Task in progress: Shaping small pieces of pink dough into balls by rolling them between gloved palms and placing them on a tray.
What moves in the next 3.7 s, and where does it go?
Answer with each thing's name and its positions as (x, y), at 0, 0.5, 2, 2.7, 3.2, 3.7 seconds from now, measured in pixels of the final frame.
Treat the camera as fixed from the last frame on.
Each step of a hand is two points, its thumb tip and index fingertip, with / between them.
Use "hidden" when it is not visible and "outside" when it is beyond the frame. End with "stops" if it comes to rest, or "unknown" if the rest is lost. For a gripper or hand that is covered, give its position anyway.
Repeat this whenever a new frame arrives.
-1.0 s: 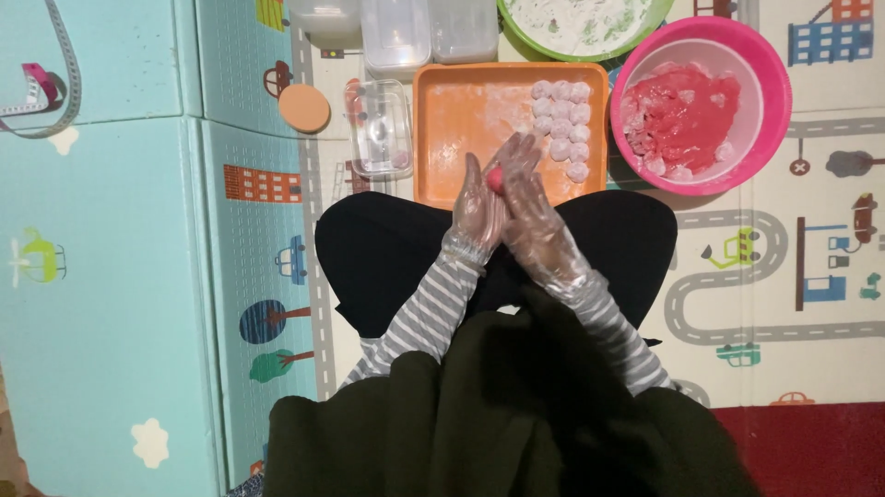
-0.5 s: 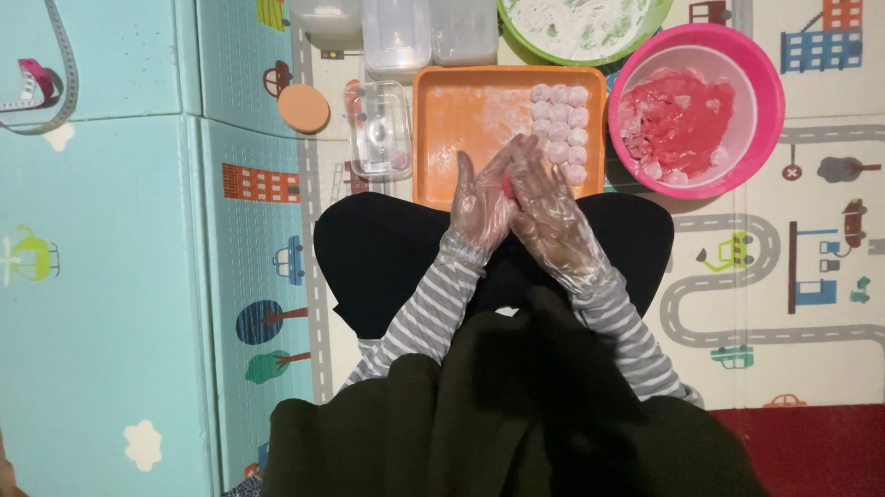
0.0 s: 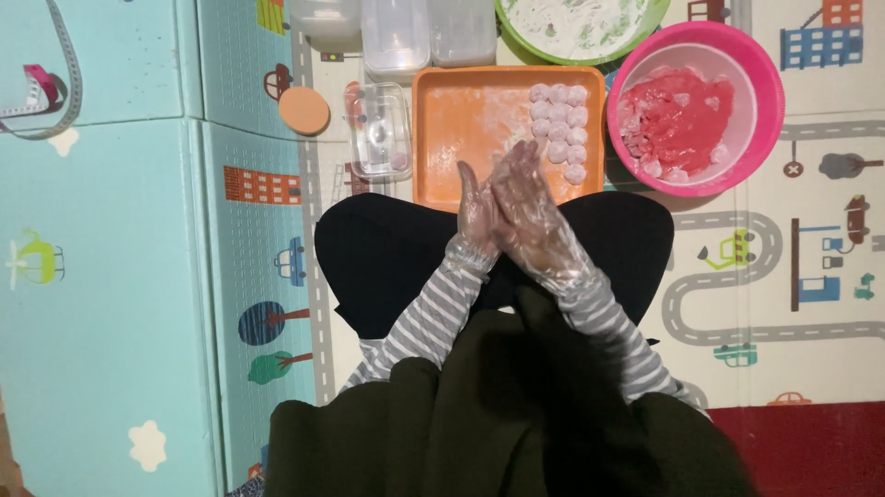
small pink dough ball: (512, 184) (520, 183) hidden (520, 182) (514, 185) (538, 160)
left hand: (455, 156)/(526, 142) (445, 151)/(518, 130) (496, 150)/(533, 146) (468, 145)/(526, 134) (483, 142)/(539, 133) (533, 163)/(545, 152)
right hand: (489, 230)/(487, 185) (522, 233)/(528, 182) (498, 225)/(500, 186) (516, 232)/(523, 185) (533, 196)/(536, 168) (552, 153)/(547, 145)

